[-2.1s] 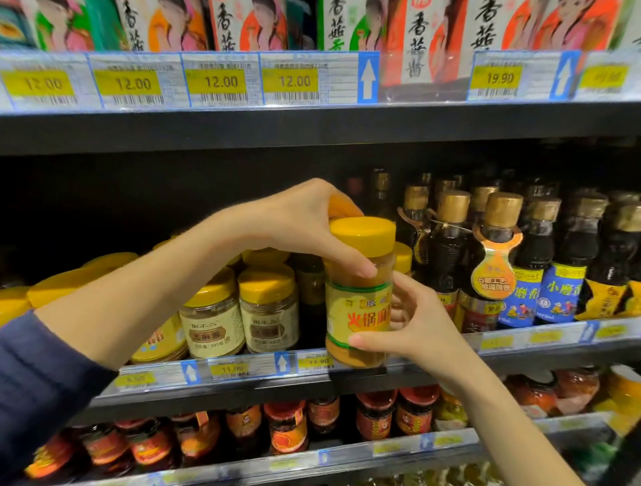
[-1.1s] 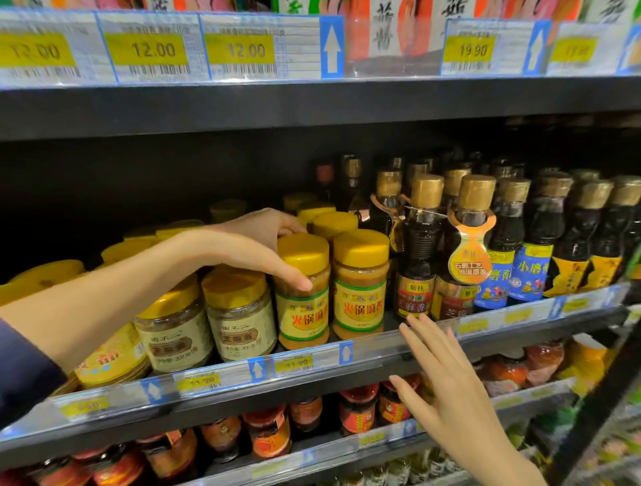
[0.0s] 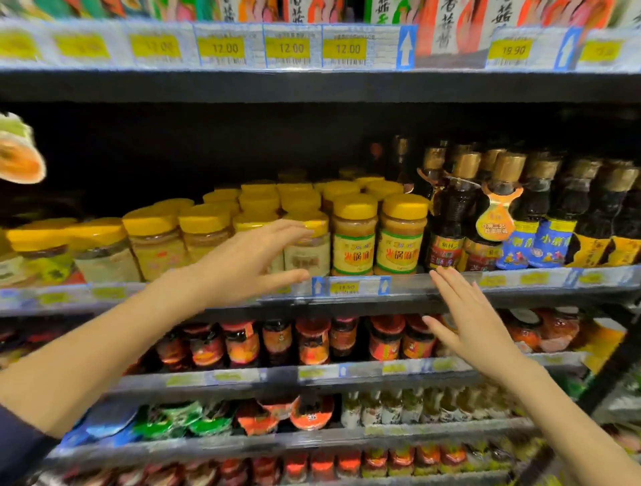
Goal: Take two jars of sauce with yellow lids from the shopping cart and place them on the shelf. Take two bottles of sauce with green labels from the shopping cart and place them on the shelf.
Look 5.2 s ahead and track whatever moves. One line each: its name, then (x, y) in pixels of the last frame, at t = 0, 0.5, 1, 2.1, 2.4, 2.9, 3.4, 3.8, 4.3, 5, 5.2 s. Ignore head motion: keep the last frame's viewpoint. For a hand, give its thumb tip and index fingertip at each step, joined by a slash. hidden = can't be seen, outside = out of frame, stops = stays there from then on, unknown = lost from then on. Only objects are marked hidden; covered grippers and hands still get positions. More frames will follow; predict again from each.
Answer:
left hand: (320, 275)/(319, 227) outside unknown
right hand: (422, 316)/(430, 268) (323, 394)/(316, 342) outside outside outside outside outside outside outside outside outside

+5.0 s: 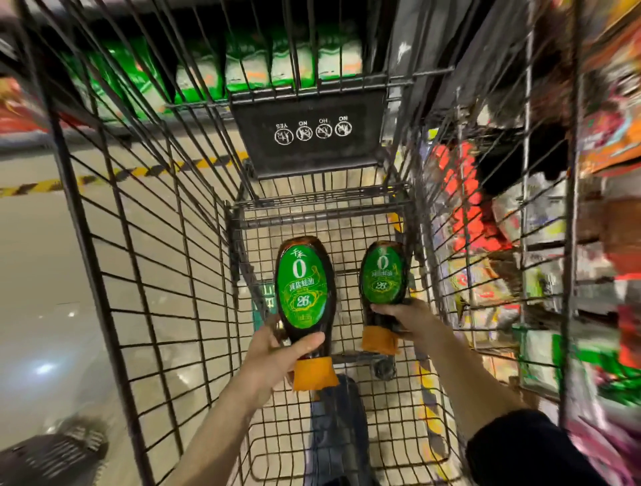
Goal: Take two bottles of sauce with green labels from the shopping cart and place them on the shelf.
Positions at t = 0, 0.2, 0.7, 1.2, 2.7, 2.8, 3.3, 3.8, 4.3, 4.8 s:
green-label sauce bottle with orange cap: (304, 304) (303, 306) (308, 451) hidden hidden hidden hidden hidden hidden hidden
green-label sauce bottle with orange cap: (383, 291) (377, 290) (535, 386) hidden hidden hidden hidden hidden hidden hidden
left hand: (322, 339)/(303, 316) (330, 353)/(284, 304) outside/(265, 451) unknown
right hand: (369, 311)/(384, 300) (361, 322)/(382, 300) outside/(555, 482) unknown

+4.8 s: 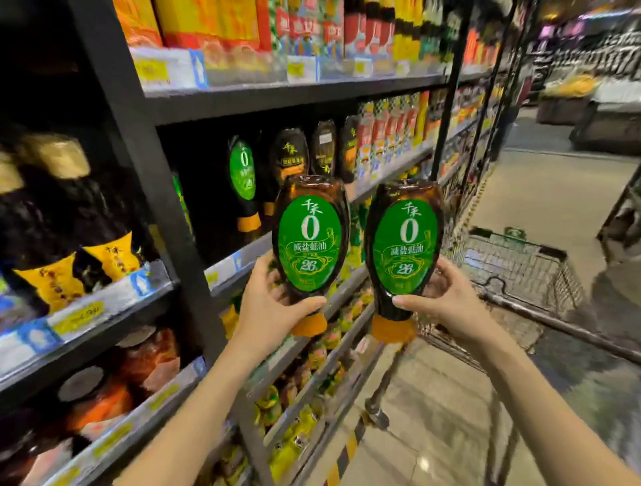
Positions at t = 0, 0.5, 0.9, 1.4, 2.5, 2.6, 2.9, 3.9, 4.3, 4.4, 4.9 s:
green-label sauce bottle with orange cap: (311, 248) (259, 189) (216, 186) (211, 209) (209, 209) (210, 209) (207, 209) (210, 207) (218, 199) stops
green-label sauce bottle with orange cap: (404, 253) (328, 170) (278, 155) (259, 183) (257, 184) (257, 184) (255, 186) (258, 185) (275, 173) (270, 175) (254, 181)
left hand: (327, 299)/(294, 250) (280, 226)/(236, 189) (249, 223)/(198, 196) (245, 233)/(196, 217) (246, 225)/(188, 233) (249, 222)/(187, 234) (247, 225)/(203, 238) (236, 232)/(200, 234) (292, 216)/(249, 205) (288, 212)/(242, 203) (273, 211)/(239, 214)
right hand: (391, 305)/(402, 257) (321, 217)/(317, 190) (280, 200)/(274, 174) (271, 220)/(259, 200) (268, 218)/(256, 196) (267, 218)/(257, 196) (267, 219)/(254, 198) (285, 214)/(268, 204) (277, 150)/(256, 126) (270, 151)/(244, 127) (257, 153)/(233, 144)

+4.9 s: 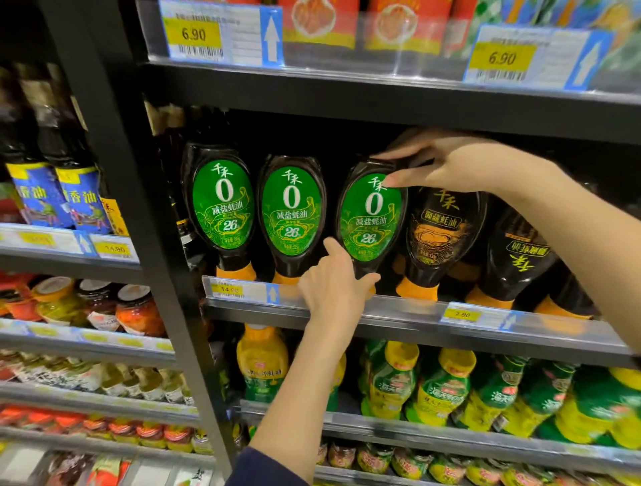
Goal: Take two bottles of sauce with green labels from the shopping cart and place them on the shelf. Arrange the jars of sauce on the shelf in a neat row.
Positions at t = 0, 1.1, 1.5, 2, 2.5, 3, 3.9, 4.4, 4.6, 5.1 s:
left hand: (375, 268)/(331, 246) (303, 259)/(289, 251) (303, 269)/(267, 262) (308, 264)/(272, 256) (308, 265)/(273, 263) (309, 266)/(276, 266) outside/(46, 402) outside outside outside
right hand: (385, 184)/(369, 160) (314, 178)/(307, 126) (287, 173)/(283, 137) (292, 174)/(291, 140) (293, 176)/(291, 139) (294, 174)/(289, 132) (194, 447)/(206, 345) outside outside outside

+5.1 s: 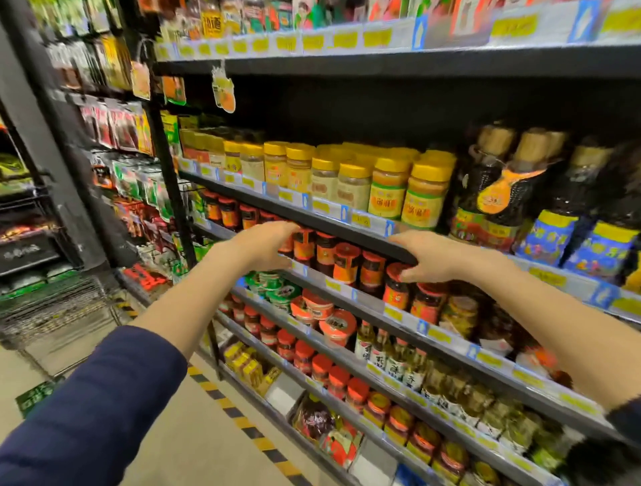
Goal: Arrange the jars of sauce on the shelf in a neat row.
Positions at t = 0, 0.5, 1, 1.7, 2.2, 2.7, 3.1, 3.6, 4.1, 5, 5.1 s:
yellow-lid jar with yellow and green label: (388, 187) (388, 187) (388, 188) (386, 188) (384, 185) (374, 181) stops
yellow-lid jar with yellow and green label: (425, 195) (425, 195) (421, 195) (419, 194) (409, 187) (387, 180) stops
left hand: (295, 259)/(302, 219) (359, 182)/(374, 145) (398, 176)/(414, 142) (394, 175)/(410, 149) (388, 166)/(405, 143) (330, 167)/(341, 147) (324, 167)/(339, 151) (326, 168)/(337, 153) (318, 163)/(334, 145) (273, 152)/(288, 140) (271, 151)/(289, 141)
right hand: (395, 271)/(386, 229) (402, 182)/(404, 144) (418, 181)/(433, 166) (414, 181)/(432, 152) (399, 169)/(419, 140) (334, 167)/(356, 149) (331, 170)/(363, 157) (336, 172)/(362, 158) (326, 167)/(353, 147) (285, 157)/(308, 141) (285, 157)/(307, 140)

